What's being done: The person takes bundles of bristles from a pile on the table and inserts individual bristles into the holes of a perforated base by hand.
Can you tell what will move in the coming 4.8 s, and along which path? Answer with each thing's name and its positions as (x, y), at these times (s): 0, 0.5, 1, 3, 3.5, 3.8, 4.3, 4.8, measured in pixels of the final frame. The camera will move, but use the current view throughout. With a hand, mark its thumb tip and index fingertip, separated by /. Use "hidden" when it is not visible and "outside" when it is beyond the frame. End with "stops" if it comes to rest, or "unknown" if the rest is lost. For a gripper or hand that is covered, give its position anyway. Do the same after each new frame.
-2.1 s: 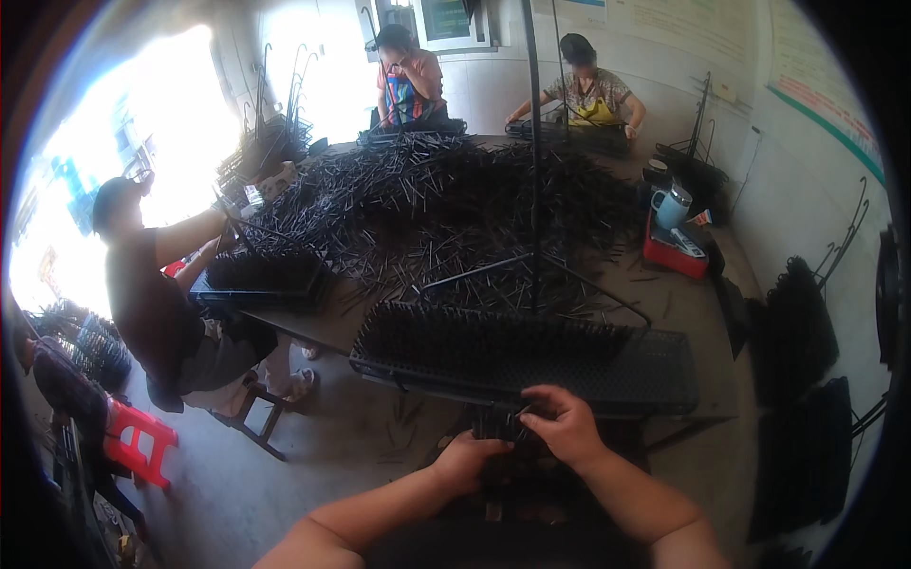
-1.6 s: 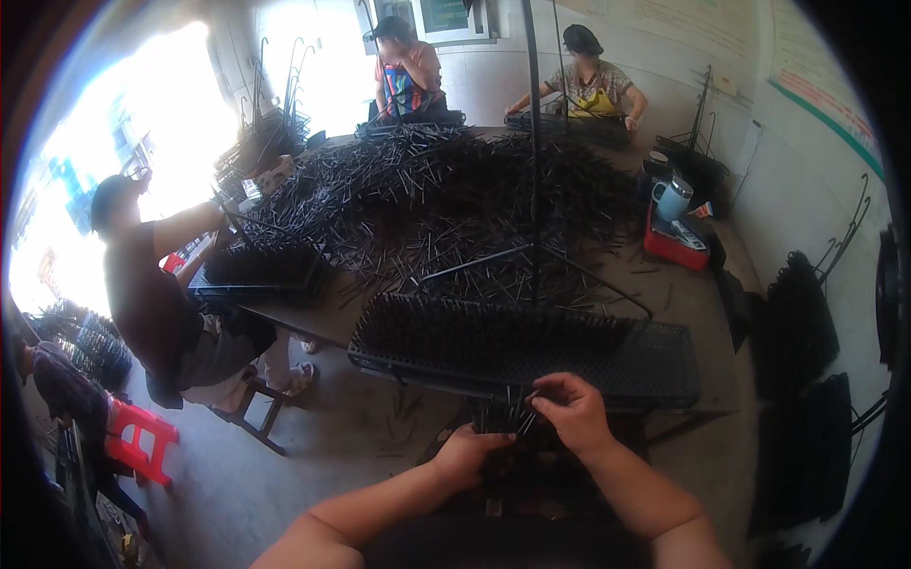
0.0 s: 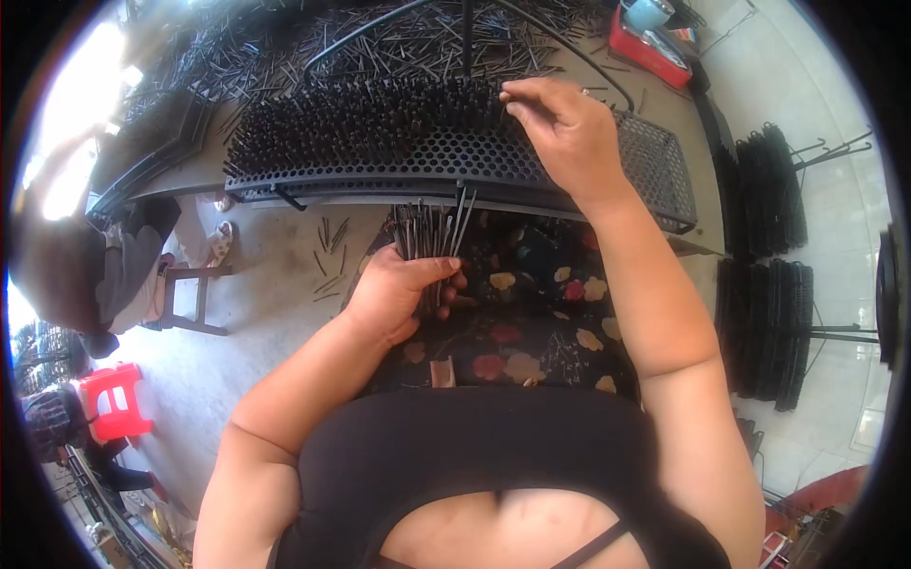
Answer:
bundle of black bristles: (427, 239) (428, 237) (434, 245) (432, 238) (468, 215) (475, 237) stops
few black bristles: (461, 220) (464, 219) (472, 219) (552, 119) hidden hidden hidden hidden
few black bristles: hidden hidden hidden hidden (504, 213) (595, 133) (587, 122) (552, 112)
left hand: (454, 259)/(455, 259) (456, 260)/(455, 257) (468, 268)/(467, 262) (462, 262)/(460, 254) (507, 240)/(503, 230) (505, 259)/(499, 257) stops
right hand: (516, 107)/(512, 91) (529, 108)/(525, 92) (487, 201)/(480, 173) (563, 114)/(560, 102) (515, 205)/(512, 179) (608, 124)/(613, 109) (607, 107)/(609, 92) (559, 115)/(556, 96)

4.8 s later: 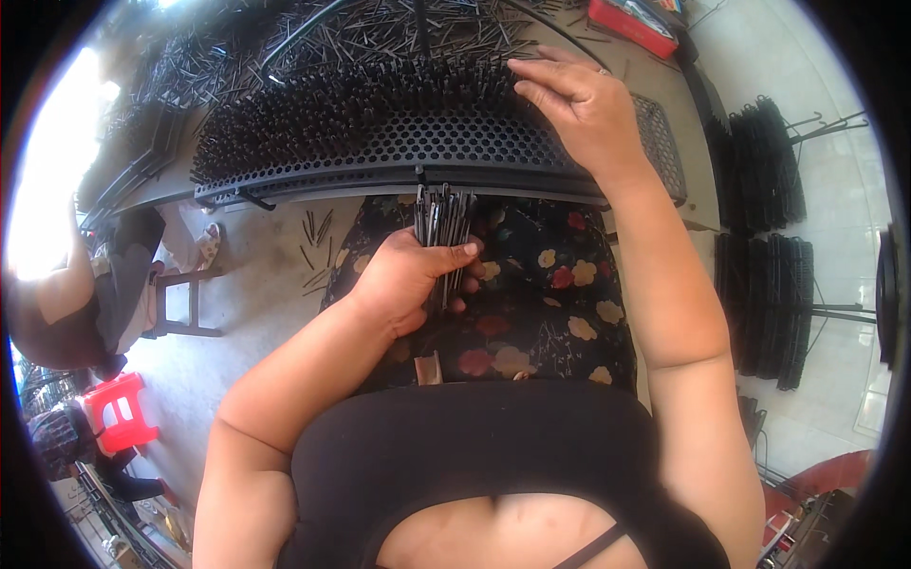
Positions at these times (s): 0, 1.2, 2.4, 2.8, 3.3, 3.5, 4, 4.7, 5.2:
bundle of black bristles: (444, 223) (425, 211) (428, 217) (429, 216) (427, 213) (427, 213) (404, 208) (369, 218) (369, 214)
few black bristles: hidden (466, 200) (572, 102) (538, 92) (550, 92) (536, 100) hidden hidden hidden
few black bristles: hidden hidden hidden hidden hidden hidden (437, 195) (415, 90) (397, 86)
left hand: (472, 247)/(474, 245) (457, 235)/(458, 225) (458, 242)/(451, 238) (458, 243)/(454, 237) (456, 241)/(451, 236) (456, 241)/(452, 236) (441, 230)/(441, 220) (400, 237)/(400, 236) (399, 234)/(398, 232)
right hand: (524, 88)/(520, 68) (481, 197)/(489, 152) (600, 87)/(599, 74) (550, 95)/(547, 78) (565, 85)/(562, 70) (545, 97)/(544, 84) (444, 186)/(442, 163) (436, 72)/(442, 57) (414, 64)/(412, 48)

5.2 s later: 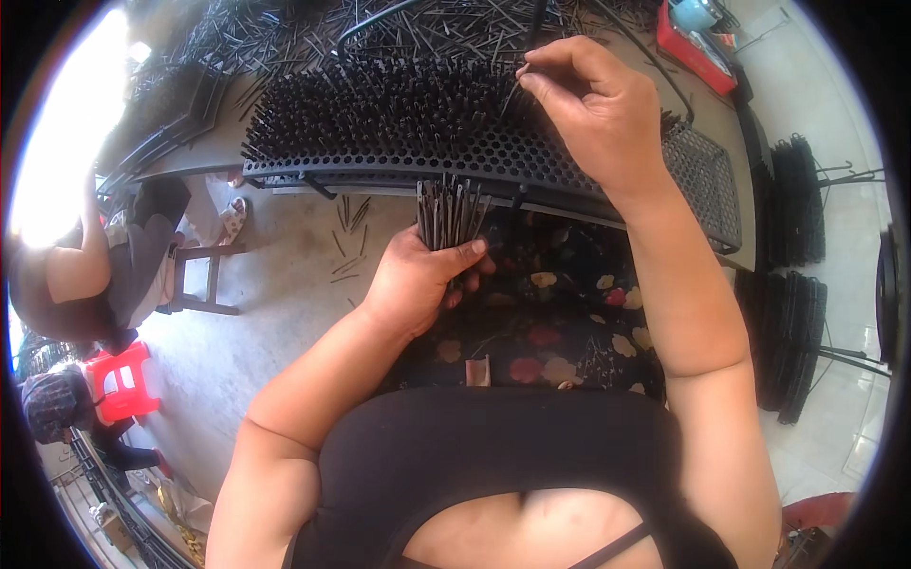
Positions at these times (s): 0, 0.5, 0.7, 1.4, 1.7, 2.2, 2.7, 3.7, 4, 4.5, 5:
bundle of black bristles: (450, 219) (448, 219) (437, 219) (450, 225) (458, 224) (460, 228) (452, 220) (448, 223) (461, 233) stops
few black bristles: hidden hidden hidden (524, 188) (575, 106) (550, 107) (531, 112) hidden hidden hidden hidden
few black bristles: hidden hidden hidden hidden hidden hidden hidden hidden (499, 218) (591, 120) (582, 118)
left hand: (481, 246)/(478, 242) (482, 242)/(481, 239) (473, 237)/(473, 230) (488, 254)/(490, 244) (491, 255)/(491, 245) (487, 254)/(496, 240) (478, 242)/(480, 239) (485, 245)/(483, 239) (497, 254)/(495, 243) (497, 259)/(494, 251) (495, 260)/(491, 251)
right hand: (532, 76)/(533, 59) (513, 106)/(511, 89) (531, 128)/(533, 110) (546, 164)/(549, 140) (603, 98)/(609, 81) (568, 96)/(574, 79) (546, 101)/(549, 83) (528, 141)/(522, 120) (506, 203)/(498, 177) (630, 109)/(633, 96) (607, 109)/(608, 96)

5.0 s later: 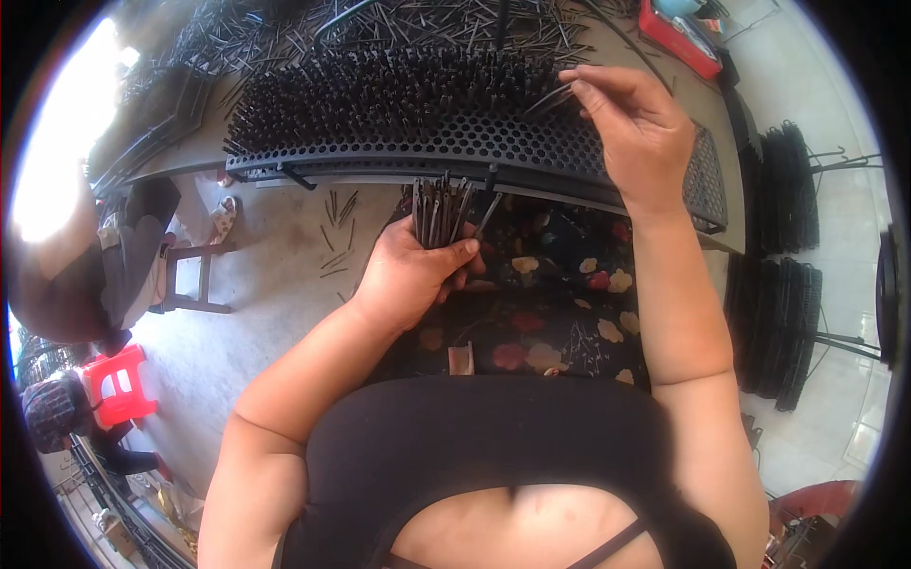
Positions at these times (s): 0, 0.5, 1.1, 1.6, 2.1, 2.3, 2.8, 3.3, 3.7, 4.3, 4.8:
bundle of black bristles: (440, 216) (434, 214) (433, 222) (449, 221) (447, 218) (449, 218) (445, 217) (447, 214) (465, 212) (479, 210) (485, 209)
few black bristles: (552, 97) (527, 95) hidden hidden hidden hidden hidden hidden hidden hidden hidden
few black bristles: hidden hidden (466, 220) (577, 103) (579, 101) (563, 100) (565, 98) (562, 104) hidden hidden hidden
few black bristles: hidden hidden hidden hidden hidden hidden hidden hidden (508, 217) (606, 99) (583, 104)
left hand: (472, 243)/(468, 234) (472, 239)/(467, 232) (482, 251)/(477, 238) (484, 257)/(485, 249) (480, 250)/(480, 245) (481, 251)/(481, 245) (479, 248)/(478, 242) (480, 244)/(477, 239) (501, 233)/(499, 239) (501, 236)/(508, 234) (510, 237)/(516, 234)
right hand: (577, 87)/(577, 74) (538, 92)/(537, 75) (478, 206)/(472, 189) (603, 92)/(618, 82) (603, 89)/(614, 83) (576, 93)/(585, 78) (576, 94)/(577, 81) (574, 103)/(572, 90) (527, 189)/(524, 171) (609, 100)/(614, 90) (594, 99)/(600, 88)

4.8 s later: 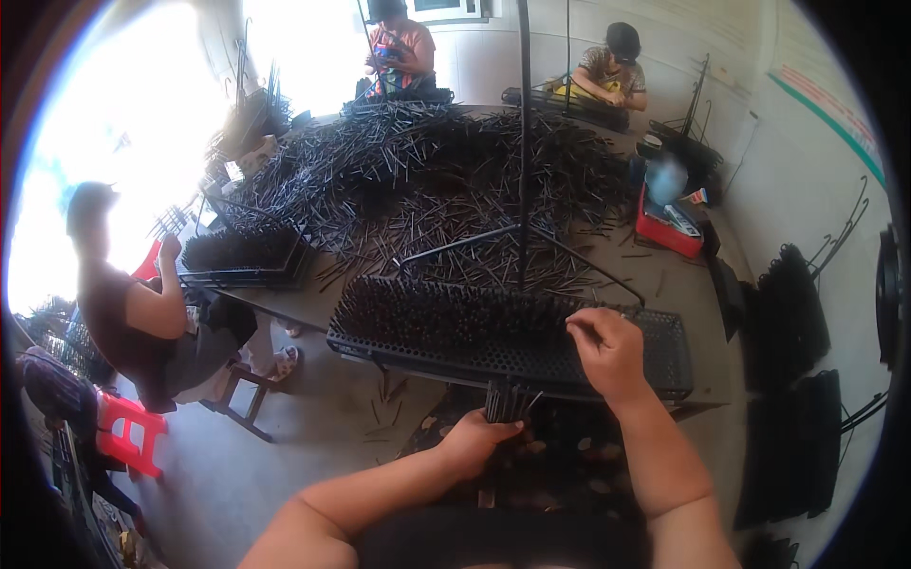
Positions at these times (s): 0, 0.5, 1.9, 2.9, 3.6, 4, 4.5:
few black bristles: hidden hidden (531, 412) (527, 411) (533, 415) (532, 423) (591, 327)
left hand: (522, 423)/(526, 421) (520, 424)/(525, 422) (529, 441)/(531, 437) (523, 435)/(525, 421) stops
right hand: (576, 326)/(577, 320) (571, 332)/(571, 327) (529, 420)/(530, 412) (540, 418)/(541, 384) (537, 418)/(539, 398) (540, 415)/(535, 400) (606, 310)/(603, 292)

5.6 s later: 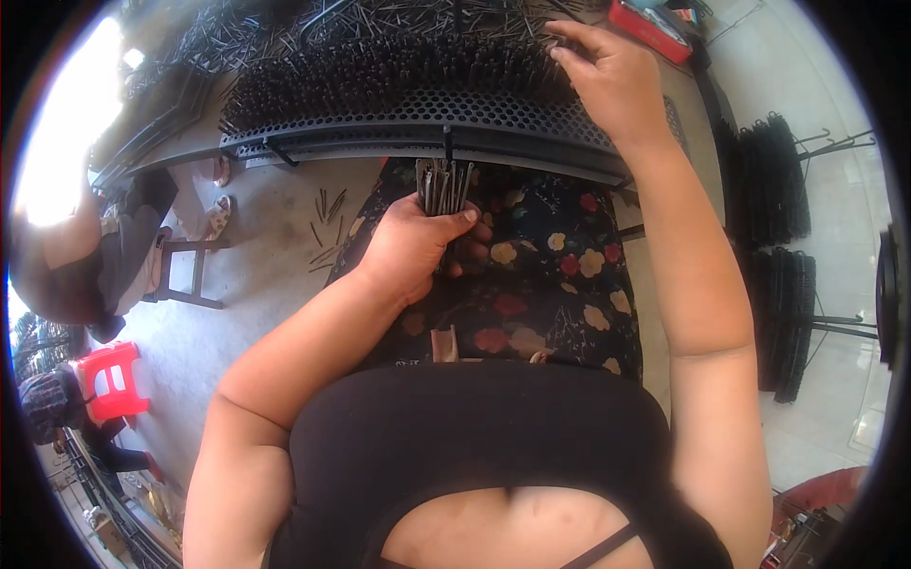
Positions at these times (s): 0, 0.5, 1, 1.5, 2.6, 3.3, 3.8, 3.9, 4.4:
bundle of black bristles: (444, 192) (445, 193) (444, 192) (443, 192) (433, 183) (400, 169) stops
few black bristles: hidden hidden hidden hidden (461, 169) (428, 157) (441, 57) (432, 60) (425, 63)
left hand: (473, 211)/(471, 212) (473, 213)/(471, 212) (473, 213)/(472, 212) (472, 212)/(471, 211) (468, 196)/(479, 199) (432, 180)/(445, 183) (422, 186)/(430, 190) stops
right hand: (556, 51)/(550, 26) (558, 51)/(552, 27) (560, 51)/(552, 26) (563, 54)/(554, 28) (475, 160)/(465, 138) (433, 153)/(426, 134) (468, 37)/(464, 23) (451, 44)/(446, 31) (438, 48)/(430, 31)

